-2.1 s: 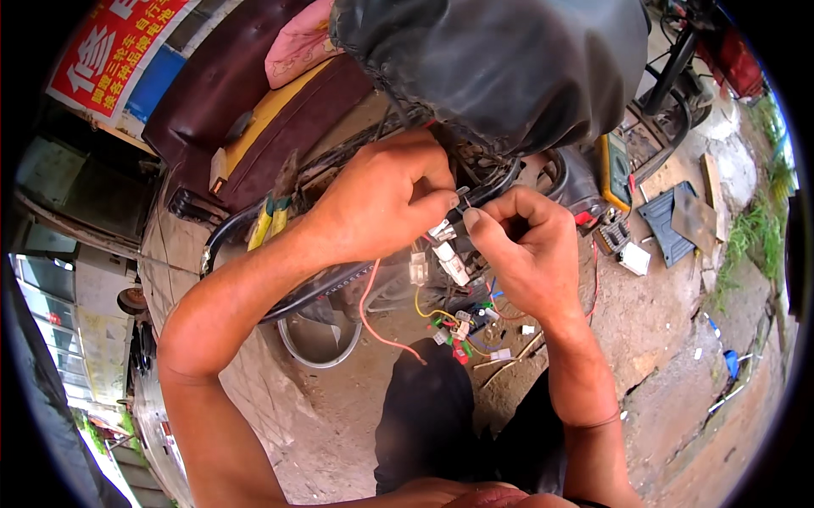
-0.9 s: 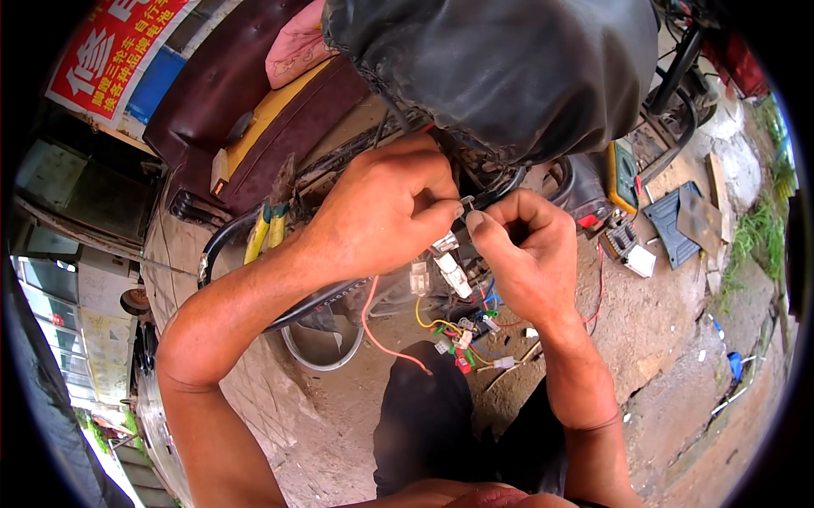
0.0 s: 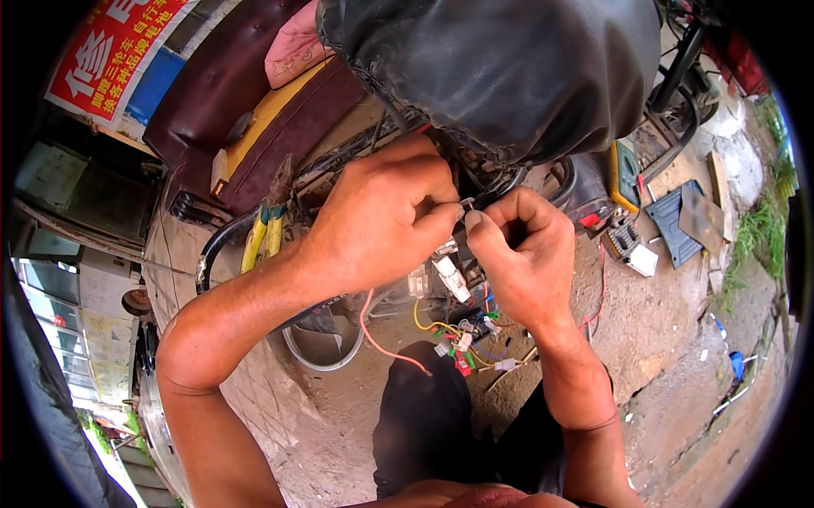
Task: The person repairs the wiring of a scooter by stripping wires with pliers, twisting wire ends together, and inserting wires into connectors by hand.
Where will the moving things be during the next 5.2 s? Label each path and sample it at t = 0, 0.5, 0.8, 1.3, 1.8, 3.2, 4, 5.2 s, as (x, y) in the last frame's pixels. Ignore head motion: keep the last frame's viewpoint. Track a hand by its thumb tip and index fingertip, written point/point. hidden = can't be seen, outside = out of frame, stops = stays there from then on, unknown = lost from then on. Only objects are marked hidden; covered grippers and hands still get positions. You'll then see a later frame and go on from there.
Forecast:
left hand: (443, 207)/(436, 199) (441, 206)/(438, 201) (440, 204)/(439, 201) (445, 209)/(448, 205) (444, 210)/(449, 207) (447, 212)/(450, 209) (449, 215)/(457, 212) (445, 220)/(449, 216)

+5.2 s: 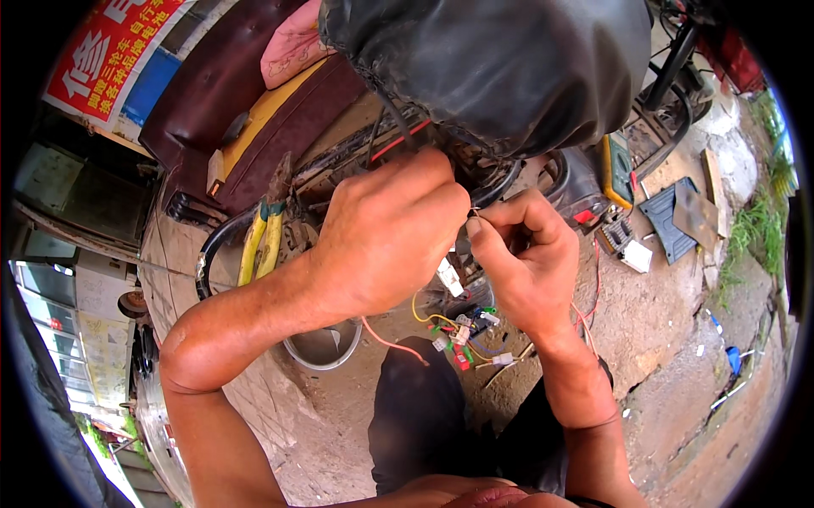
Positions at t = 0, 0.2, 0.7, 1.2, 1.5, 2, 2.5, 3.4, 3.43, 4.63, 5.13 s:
thin orange wire with stripped end: (474, 215) (474, 214) (476, 215) (471, 213) (466, 216) (463, 230) (461, 229) (457, 229) (456, 229) (507, 253) (460, 228)
left hand: (442, 214)/(447, 210) (444, 213)/(446, 210) (443, 214)/(448, 210) (447, 209)/(460, 199) (440, 199)/(459, 183) (434, 215)/(455, 212) (440, 205)/(456, 197) (439, 217)/(454, 207) (438, 217)/(453, 207) (443, 211)/(455, 206) (430, 210)/(446, 200)
right hand: (475, 226)/(485, 230) (474, 226)/(483, 232) (479, 226)/(483, 230) (472, 227)/(480, 231) (470, 228)/(478, 228) (471, 237)/(478, 238) (468, 240)/(475, 239) (460, 241)/(469, 244) (459, 241)/(468, 243) (478, 234)/(488, 219) (470, 235)/(481, 230)

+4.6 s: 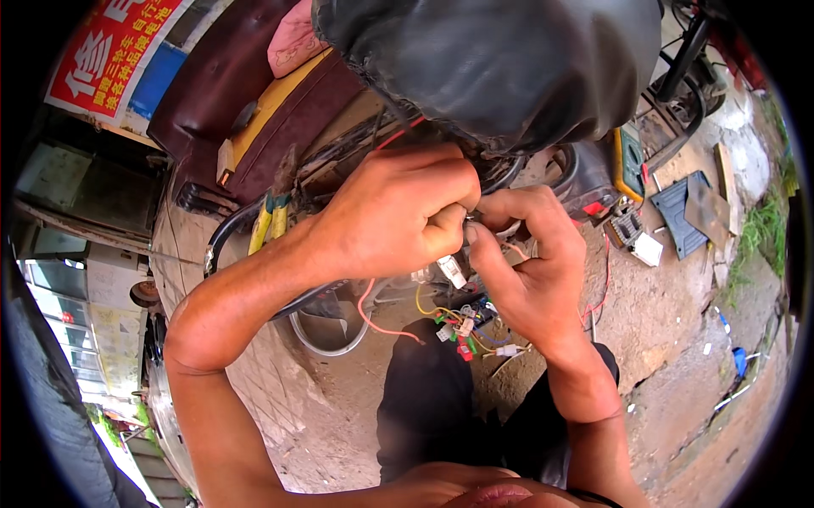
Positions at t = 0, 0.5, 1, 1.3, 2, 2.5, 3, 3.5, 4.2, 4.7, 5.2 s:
multicolored wiring harness with plastic connectors: (452, 271) (446, 266) (452, 269) (452, 269) (444, 268) (447, 272) (449, 268) (476, 305) (452, 343) (459, 334) (459, 352)
thin orange wire with stripped end: (509, 248) (462, 222) (471, 221) (491, 283) (498, 298) (491, 302) (492, 294) (503, 242) (514, 286) (524, 333) (489, 321)
left hand: (444, 204)/(456, 200) (431, 203)/(448, 193) (436, 218)/(446, 207) (440, 213)/(442, 205) (439, 214)/(435, 206) (437, 218)/(439, 210) (447, 213)/(444, 203) (464, 232)/(502, 210) (450, 285)/(447, 275) (431, 247)/(433, 243) (427, 304)/(449, 296)
right hand: (479, 228)/(489, 213) (472, 228)/(482, 224) (469, 231)/(479, 218) (481, 222)/(476, 209) (477, 215)/(467, 220) (478, 213)/(470, 224) (471, 242)/(478, 210) (500, 251)/(516, 227) (483, 291)/(497, 308) (528, 365)/(529, 374) (480, 328)/(491, 348)

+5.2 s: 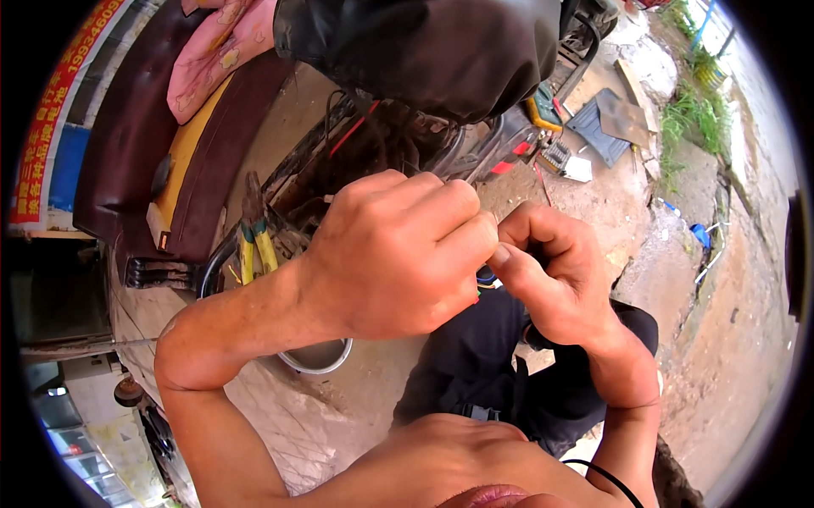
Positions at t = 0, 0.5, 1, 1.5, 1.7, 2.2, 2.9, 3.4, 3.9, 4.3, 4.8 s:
multicolored wiring harness with plastic connectors: (486, 277) (486, 266) (487, 255) (493, 280) (486, 212) (485, 253) (486, 279) (491, 266) (492, 283) (494, 281) (491, 248)
thin orange wire with stripped end: (499, 244) (501, 245) (503, 246) (517, 226) (512, 225) (502, 238) (506, 232) (515, 257) (511, 266) (504, 264) (505, 253)
left hand: (444, 252)/(465, 235) (444, 267)/(443, 247) (443, 217)/(444, 213) (462, 259)/(492, 243) (455, 264)/(475, 258) (464, 218)/(477, 204) (490, 260)/(477, 265) (478, 249)/(486, 236) (486, 270)/(502, 252) (482, 266)/(485, 257) (492, 251)/(501, 224)
right hand: (494, 252)/(505, 266) (480, 262)/(498, 282) (527, 274)/(539, 277) (514, 267)/(526, 266) (507, 273)/(521, 274) (523, 267)/(537, 267) (511, 270)/(519, 257) (520, 267)/(532, 262) (511, 276)/(511, 278) (505, 282)/(515, 275) (512, 267)/(523, 260)

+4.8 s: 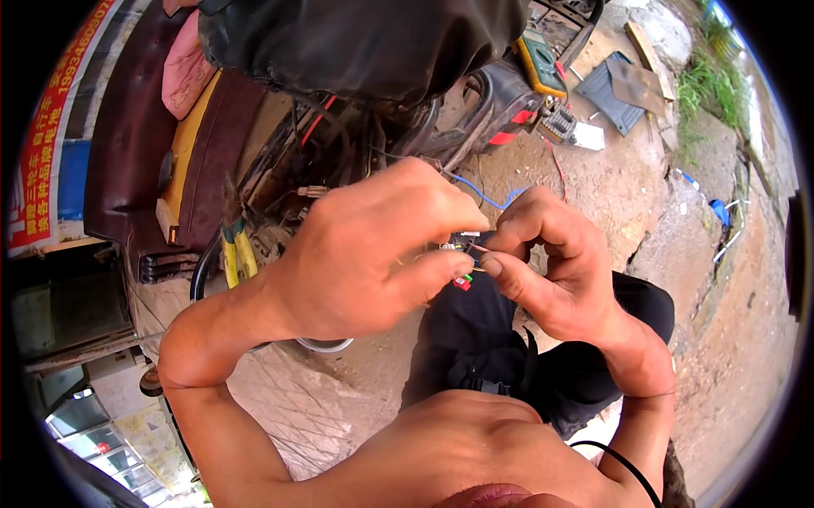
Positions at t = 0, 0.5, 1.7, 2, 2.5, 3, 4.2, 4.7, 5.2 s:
multicolored wiring harness with plastic connectors: (460, 246) (465, 204) (462, 206) (462, 203) (456, 248) (420, 216) (409, 209) stops
thin orange wire with stripped end: (481, 249) (474, 266) (474, 271) (476, 271) (477, 255) (488, 213) (428, 176) (412, 171) (411, 167)
left hand: (459, 252)/(466, 221) (445, 267)/(452, 261) (450, 277)/(451, 269) (454, 274)/(438, 280) (460, 253)/(468, 231) (392, 163)/(392, 150) (381, 164)/(384, 156) stops
right hand: (489, 265)/(502, 258) (476, 281)/(488, 274) (483, 283)/(494, 275) (482, 284)/(494, 274) (489, 269)/(501, 263) (494, 230)/(501, 234) (433, 185)/(444, 200) (420, 182)/(430, 194) (419, 179)/(427, 188)

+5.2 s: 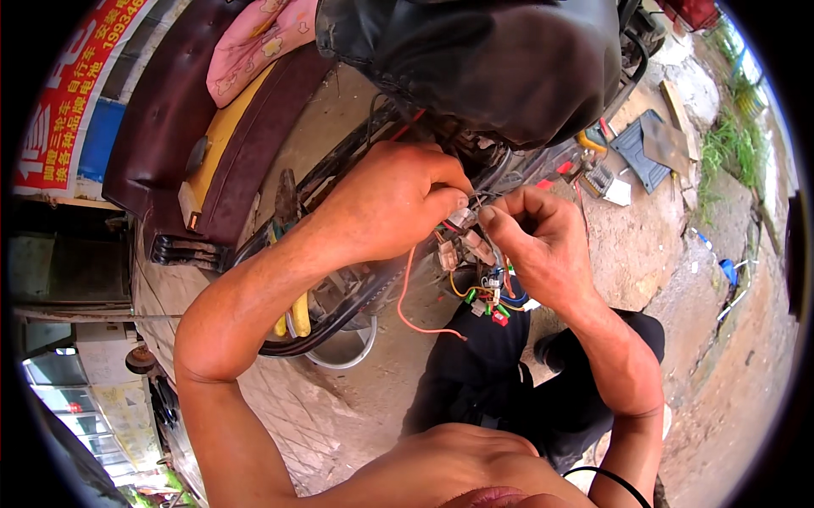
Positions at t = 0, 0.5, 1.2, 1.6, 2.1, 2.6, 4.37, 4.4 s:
multicolored wiring harness with plastic connectors: (471, 243) (472, 243) (474, 244) (474, 246) (462, 259) (453, 254) stops
thin orange wire with stripped end: (481, 203) (482, 201) (483, 199) (482, 198) (484, 206) (476, 206) (479, 172) (480, 172)
left hand: (455, 199)/(458, 191) (457, 199)/(461, 190) (460, 189)/(474, 175) (460, 192)/(474, 183) (459, 193)/(466, 187) (436, 161)/(445, 154) (443, 157)/(440, 149) (444, 159)/(442, 151)
right hand: (489, 216)/(491, 226) (487, 213)/(488, 225) (488, 209)/(489, 225) (486, 208)/(487, 223) (474, 213)/(478, 199) (466, 206)/(468, 193) (455, 174)/(469, 162) (456, 174)/(470, 163)

